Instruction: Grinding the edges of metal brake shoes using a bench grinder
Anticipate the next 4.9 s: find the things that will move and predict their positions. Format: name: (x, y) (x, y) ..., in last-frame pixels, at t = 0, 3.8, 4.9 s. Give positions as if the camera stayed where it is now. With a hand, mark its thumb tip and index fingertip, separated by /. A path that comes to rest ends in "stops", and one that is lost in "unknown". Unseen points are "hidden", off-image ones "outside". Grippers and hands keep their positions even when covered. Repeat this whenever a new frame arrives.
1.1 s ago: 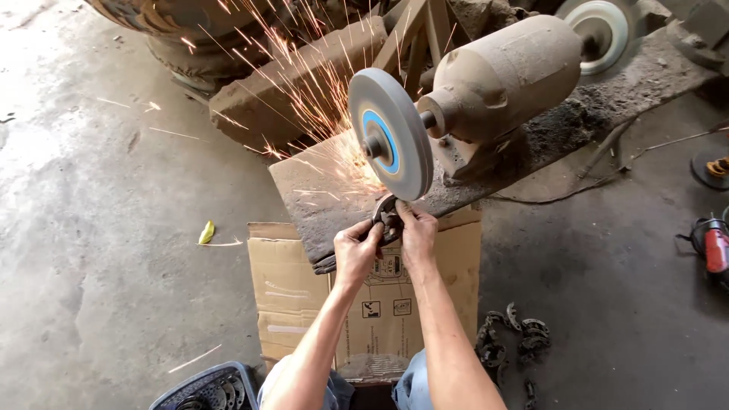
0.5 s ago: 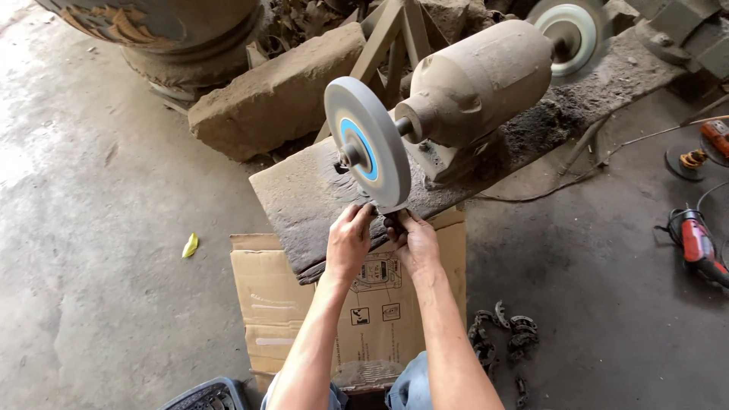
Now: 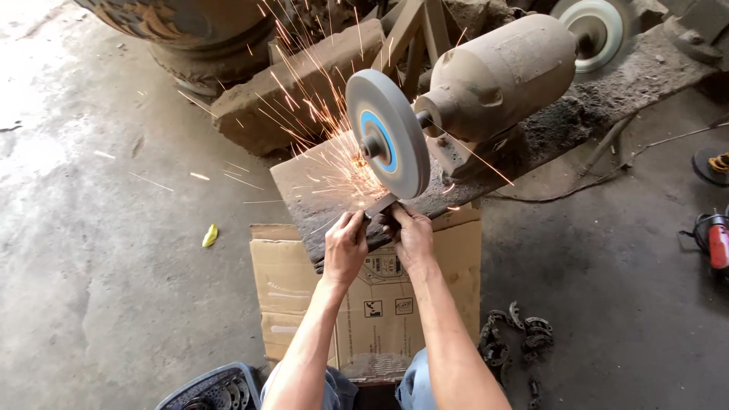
curved metal brake shoe: hidden (502, 328) (401, 201)
right hand: (388, 203)/(389, 204) (501, 337)/(502, 340) (416, 197)/(416, 195)

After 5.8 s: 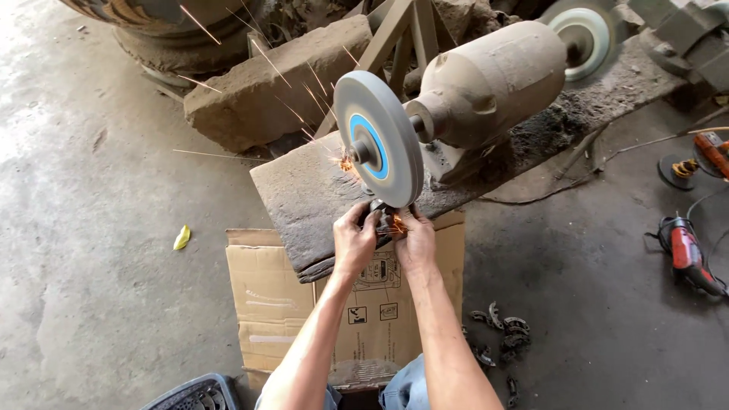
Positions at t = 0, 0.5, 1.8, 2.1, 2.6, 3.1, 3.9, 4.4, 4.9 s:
curved metal brake shoe: (384, 210) (391, 212) (376, 211) (393, 213) (365, 213) (369, 210) (374, 211) (385, 210) (369, 210)
left hand: (376, 209)/(378, 204) (381, 207)/(384, 202) (372, 215)/(375, 212) (385, 207)/(386, 204) (352, 230)/(351, 216) (363, 224)/(361, 210) (368, 221)/(365, 208) (377, 219)/(376, 208) (365, 222)/(363, 209)
right hand: (399, 199)/(400, 196) (408, 199)/(409, 195) (392, 203)/(394, 197) (406, 201)/(410, 197) (373, 211)/(374, 205) (381, 204)/(381, 201) (389, 205)/(388, 202) (399, 200)/(400, 200) (382, 203)/(384, 202)

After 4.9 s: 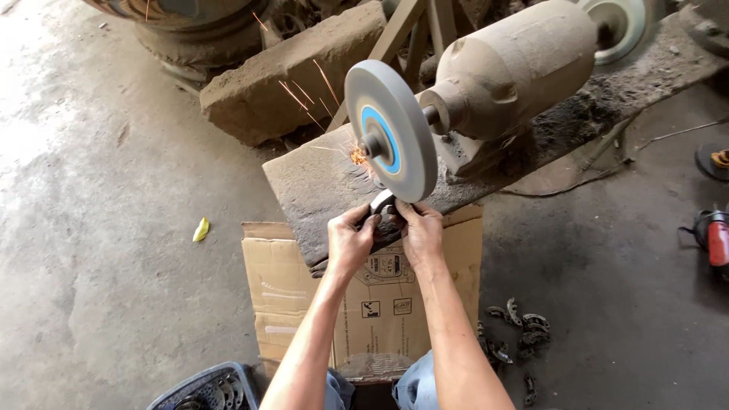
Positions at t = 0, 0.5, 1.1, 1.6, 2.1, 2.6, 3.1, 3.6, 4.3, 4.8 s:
curved metal brake shoe: (383, 203) (379, 201) (388, 204) (379, 201) (380, 203) (379, 202) (375, 199) (363, 203) (410, 207) (412, 207)
left hand: (379, 216)/(377, 201) (371, 215)/(369, 201) (378, 217)/(377, 203) (372, 213)/(371, 200) (372, 219)/(369, 205) (371, 216)/(369, 203) (364, 213)/(361, 201) (350, 219)/(349, 205) (401, 205)/(400, 198) (403, 201)/(404, 195)
right hand: (396, 196)/(399, 195) (391, 196)/(393, 196) (401, 200)/(403, 200) (393, 198)/(396, 200) (392, 203)/(393, 202) (392, 201)/(394, 200) (385, 198)/(387, 198) (376, 205)/(378, 202) (427, 192)/(429, 192) (428, 189)/(430, 189)

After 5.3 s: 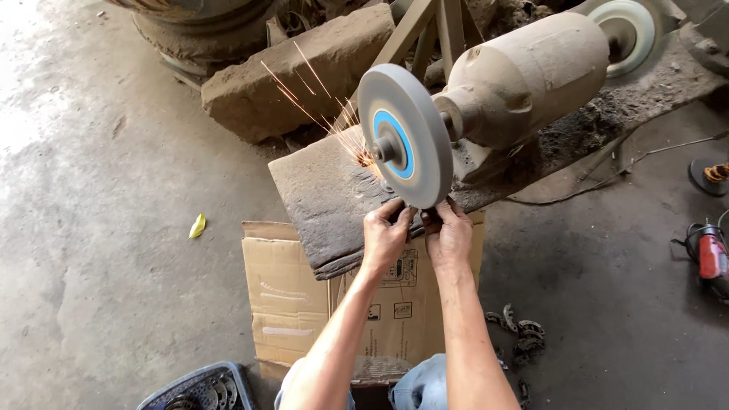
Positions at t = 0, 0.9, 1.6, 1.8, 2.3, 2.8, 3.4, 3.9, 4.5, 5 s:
curved metal brake shoe: (417, 211) (408, 205) (392, 208) (407, 206) (412, 207) (379, 208) (395, 200) (403, 206) (396, 207) (394, 205)
left hand: (410, 205)/(411, 198) (407, 210)/(404, 200) (385, 219)/(382, 207) (405, 214)/(402, 202) (409, 208)/(407, 198) (365, 220)/(365, 206) (389, 205)/(389, 195) (395, 205)/(394, 196) (387, 221)/(387, 210) (386, 211)/(384, 199)
right hand: (435, 194)/(436, 194) (428, 192)/(428, 192) (408, 204)/(409, 202) (428, 198)/(428, 197) (433, 195)/(433, 193) (389, 208)/(391, 206) (411, 200)/(412, 199) (418, 201)/(418, 202) (410, 205)/(411, 201) (409, 204)/(409, 201)

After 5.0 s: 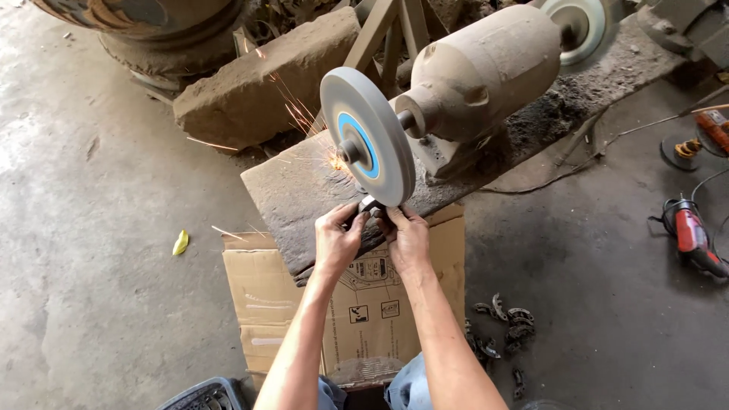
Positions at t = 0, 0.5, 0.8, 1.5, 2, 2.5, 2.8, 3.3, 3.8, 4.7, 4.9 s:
left hand: (362, 212)/(360, 200) (354, 224)/(353, 209) (353, 222)/(351, 209) (361, 213)/(358, 202) (352, 225)/(349, 210) (353, 218)/(349, 206) (352, 217)/(348, 205) (353, 222)/(349, 207) (349, 219)/(344, 206) (351, 226)/(350, 208) (361, 223)/(359, 207)
right hand: (386, 203)/(386, 200) (377, 207)/(379, 203) (372, 202)/(373, 199) (383, 202)/(382, 199) (374, 206)/(375, 205) (374, 201)/(374, 201) (374, 200)/(373, 201) (374, 204)/(374, 203) (369, 202)/(369, 203) (380, 212)/(381, 208) (391, 211)/(392, 208)

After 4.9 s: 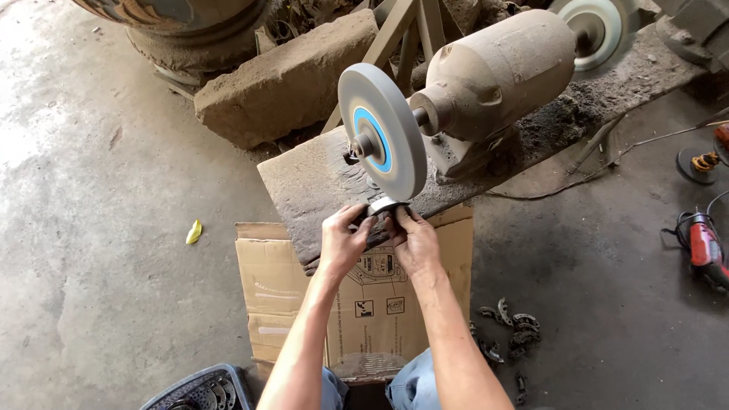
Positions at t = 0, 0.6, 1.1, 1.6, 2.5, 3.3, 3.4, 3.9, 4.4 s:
curved metal brake shoe: (383, 206) (398, 201) (400, 203) (379, 201) (400, 201) (370, 208) (370, 209) (393, 202) (373, 205)
left hand: (369, 217)/(367, 202) (391, 198)/(392, 193) (393, 200)/(393, 194) (373, 210)/(372, 203) (388, 201)/(388, 200) (366, 227)/(370, 226) (362, 227)/(364, 222) (380, 206)/(381, 194) (357, 221)/(357, 207)
right hand: (399, 207)/(399, 204) (418, 191)/(420, 189) (415, 189)/(418, 186) (395, 195)/(397, 194) (410, 201)/(411, 203) (378, 201)/(381, 199) (377, 205)/(379, 201) (409, 201)/(410, 201) (386, 204)/(387, 202)

